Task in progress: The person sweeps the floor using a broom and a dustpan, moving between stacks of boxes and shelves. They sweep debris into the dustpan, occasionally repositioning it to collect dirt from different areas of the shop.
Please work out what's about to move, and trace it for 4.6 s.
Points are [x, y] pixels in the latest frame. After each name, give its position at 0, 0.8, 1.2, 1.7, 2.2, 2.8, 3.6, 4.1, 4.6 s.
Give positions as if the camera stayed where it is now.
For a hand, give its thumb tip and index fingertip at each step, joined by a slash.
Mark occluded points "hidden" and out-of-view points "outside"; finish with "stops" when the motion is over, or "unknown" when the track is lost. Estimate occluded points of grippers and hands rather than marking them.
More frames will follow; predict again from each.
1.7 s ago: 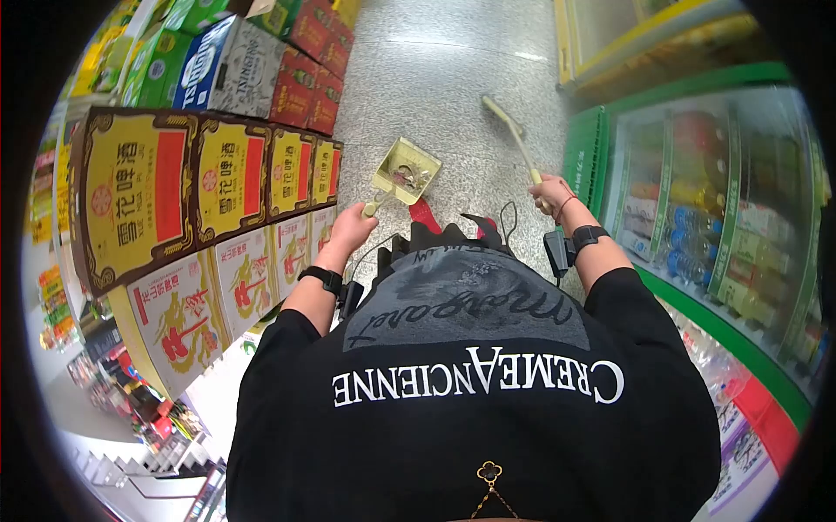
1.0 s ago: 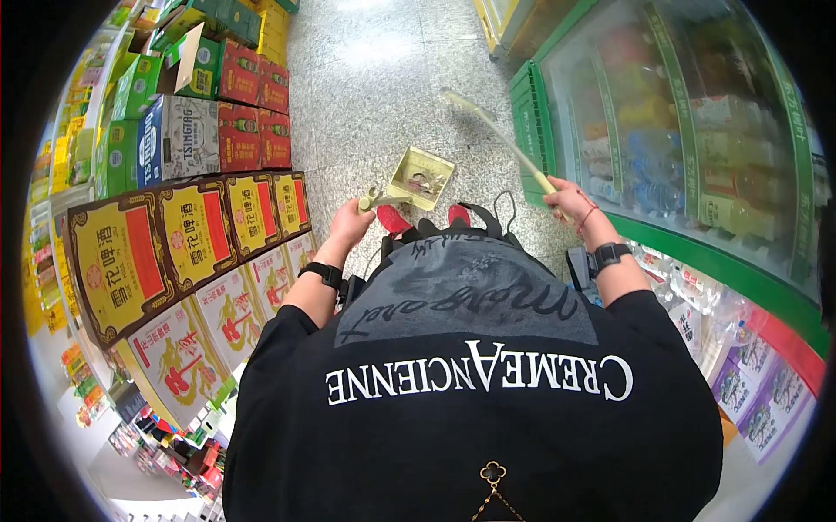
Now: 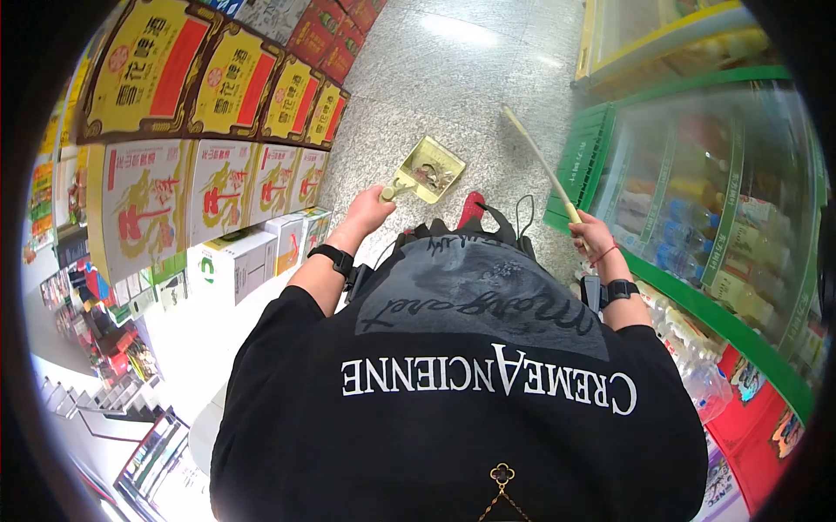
pale yellow long-handled dustpan: [430, 171] [323, 237] [299, 269] [302, 277] [335, 280] [360, 302] [382, 328] [374, 350] [382, 366]
pale yellow broom: [546, 167] [389, 202] [352, 213] [351, 254] [394, 252] [450, 294] [422, 339] [475, 355] [420, 403]
left hand: [392, 204]/[385, 200] [315, 277]/[311, 272] [298, 311]/[296, 308] [299, 314]/[298, 310] [316, 318]/[314, 312] [334, 332]/[331, 325] [345, 355]/[342, 349] [333, 368]/[332, 362] [341, 376]/[340, 371]
right hand: [571, 225]/[573, 211] [458, 251]/[457, 224] [397, 245]/[394, 236] [421, 291]/[415, 268] [428, 293]/[428, 285] [496, 359]/[500, 331] [463, 380]/[460, 359] [468, 385]/[473, 375] [430, 433]/[438, 414]

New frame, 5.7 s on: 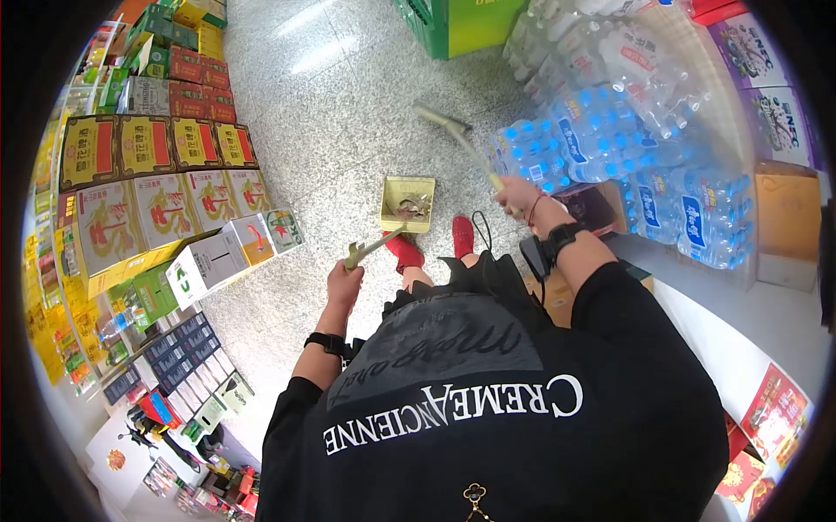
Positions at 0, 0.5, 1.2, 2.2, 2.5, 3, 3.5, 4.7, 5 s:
pale yellow long-handled dustpan: [408, 205] [409, 195] [414, 209] [378, 297] [377, 308] [398, 320] [436, 338] [404, 377] [378, 379]
pale yellow broom: [473, 150] [478, 166] [469, 144] [464, 284] [428, 331] [506, 337] [487, 362] [457, 381] [475, 369]
left hand: [360, 270]/[357, 266] [373, 267]/[370, 265] [373, 283]/[369, 283] [348, 336]/[344, 329] [350, 337]/[346, 329] [372, 349]/[366, 341] [410, 365]/[402, 357] [380, 406]/[373, 400] [358, 410]/[353, 404]
right hand: [496, 198]/[493, 192] [537, 212]/[526, 192] [502, 202]/[495, 190] [475, 327]/[475, 321] [471, 373]/[466, 354] [510, 387]/[513, 368] [514, 404]/[511, 386] [507, 416]/[501, 394] [502, 408]/[501, 390]

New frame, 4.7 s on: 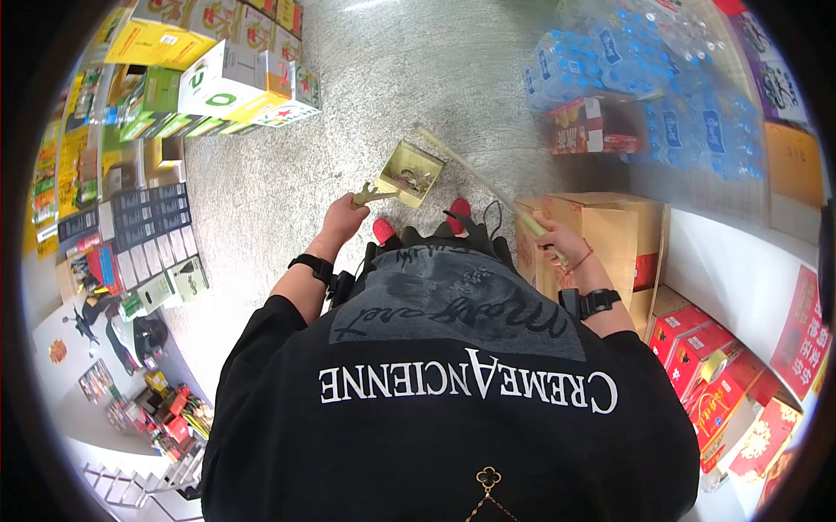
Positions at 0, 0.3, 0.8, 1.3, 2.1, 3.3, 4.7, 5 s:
pale yellow long-handled dustpan: [410, 175] [374, 179] [297, 214] [254, 243] [245, 226] [216, 260] [219, 280] [214, 283]
pale yellow broom: [481, 179] [504, 173] [366, 191] [297, 190] [273, 196] [233, 239] [224, 271] [248, 261]
left hand: [366, 210]/[358, 206] [332, 220]/[328, 217] [283, 252]/[282, 249] [253, 280]/[253, 279] [241, 268]/[241, 267] [217, 290]/[219, 288] [219, 316]/[221, 314] [211, 315]/[213, 313]
right hand: [538, 242]/[529, 218] [530, 235]/[529, 216] [412, 242]/[412, 232] [338, 219]/[346, 195] [316, 199]/[317, 183] [256, 252]/[257, 242] [249, 286]/[251, 277] [275, 310]/[280, 288]

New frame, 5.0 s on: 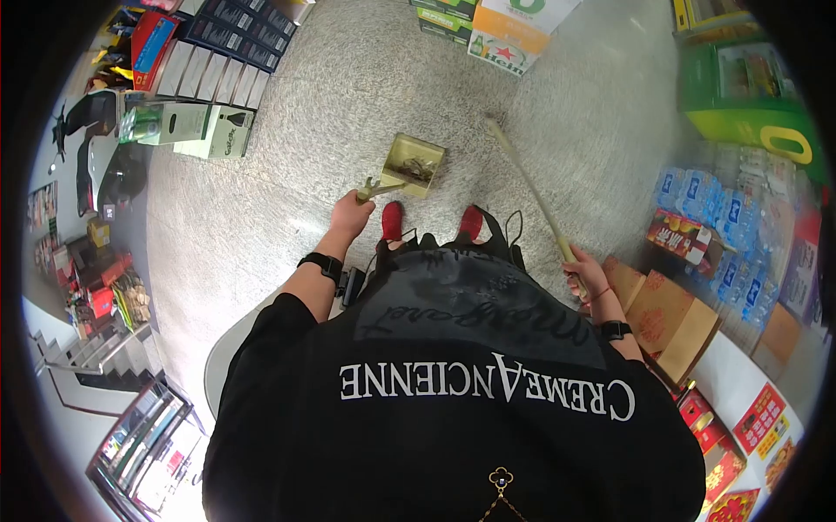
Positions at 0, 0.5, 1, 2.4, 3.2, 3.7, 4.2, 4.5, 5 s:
pale yellow long-handled dustpan: [413, 166] [358, 181] [342, 187] [263, 193] [205, 194] [202, 183] [199, 167] [193, 171] [185, 188]
pale yellow broom: [530, 187] [488, 230] [392, 205] [345, 135] [234, 166] [233, 105] [251, 92] [200, 147] [207, 103]
left hand: [370, 204]/[363, 201] [310, 209]/[307, 205] [300, 216]/[298, 210] [239, 223]/[239, 221] [201, 234]/[202, 234] [194, 229]/[195, 230] [188, 216]/[189, 218] [185, 212]/[187, 215] [178, 229]/[181, 232]
right hand: [564, 267]/[563, 244] [479, 275]/[483, 274] [431, 266]/[432, 247] [382, 182]/[386, 178] [257, 183]/[259, 176] [256, 118]/[265, 108] [272, 117]/[275, 108] [223, 130]/[230, 124] [220, 119]/[226, 111]

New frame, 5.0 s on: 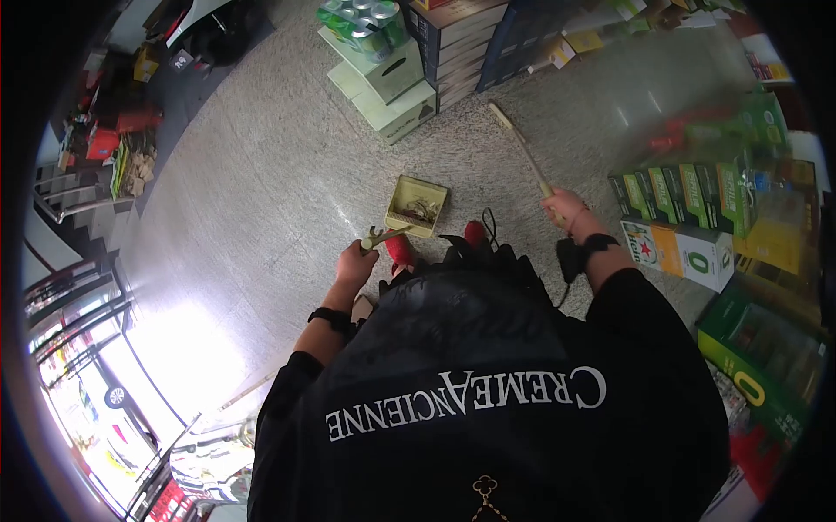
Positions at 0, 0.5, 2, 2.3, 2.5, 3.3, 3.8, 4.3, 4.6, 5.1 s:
pale yellow long-handled dustpan: [415, 207] [382, 192] [564, 133] [582, 119] [596, 100] [610, 90] [637, 92] [652, 89] [656, 89] [660, 73]
pale yellow broom: [525, 153] [416, 202] [633, 175] [658, 183] [652, 170] [673, 126] [673, 125] [697, 118] [682, 126] [685, 107]
left hand: [375, 252]/[367, 250] [341, 225]/[336, 219] [522, 124]/[513, 119] [545, 109]/[535, 102] [565, 93]/[558, 88] [577, 70]/[571, 68] [612, 69]/[604, 66] [630, 70]/[622, 66] [638, 68]/[629, 66] [641, 58]/[633, 56]
right hand: [541, 205]/[538, 191] [470, 259]/[462, 241] [639, 244]/[637, 230] [648, 224]/[648, 220] [638, 195]/[640, 197] [671, 160]/[668, 158] [676, 156]/[671, 154] [698, 146]/[694, 144] [675, 142]/[674, 141] [701, 144]/[694, 144]

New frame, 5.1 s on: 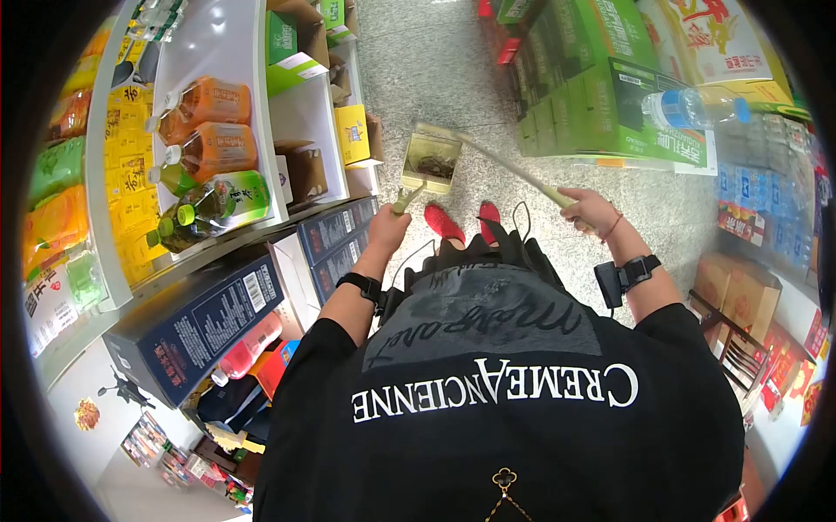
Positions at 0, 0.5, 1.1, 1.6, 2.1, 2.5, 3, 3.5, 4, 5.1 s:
pale yellow long-handled dustpan: [431, 161] [417, 162] [402, 137] [398, 80] [403, 48] [393, 39] [368, 30] [365, 21] outside outside
pale yellow broom: [499, 161] [493, 131] [458, 108] [462, 43] [451, 19] outside [415, 14] outside outside outside
left hand: [406, 215]/[399, 213] [389, 212]/[382, 210] [373, 185]/[366, 182] [371, 128]/[366, 131] [372, 87]/[367, 92] [358, 78]/[354, 83] [352, 58]/[348, 64] [340, 57]/[338, 64] [342, 16]/[341, 21] outside
right hand: [564, 216]/[557, 191] [505, 182]/[505, 172] [519, 161]/[516, 139] [489, 86]/[487, 80] [501, 43]/[493, 40] [477, 14]/[478, 13] [479, 25]/[469, 22] outside outside outside

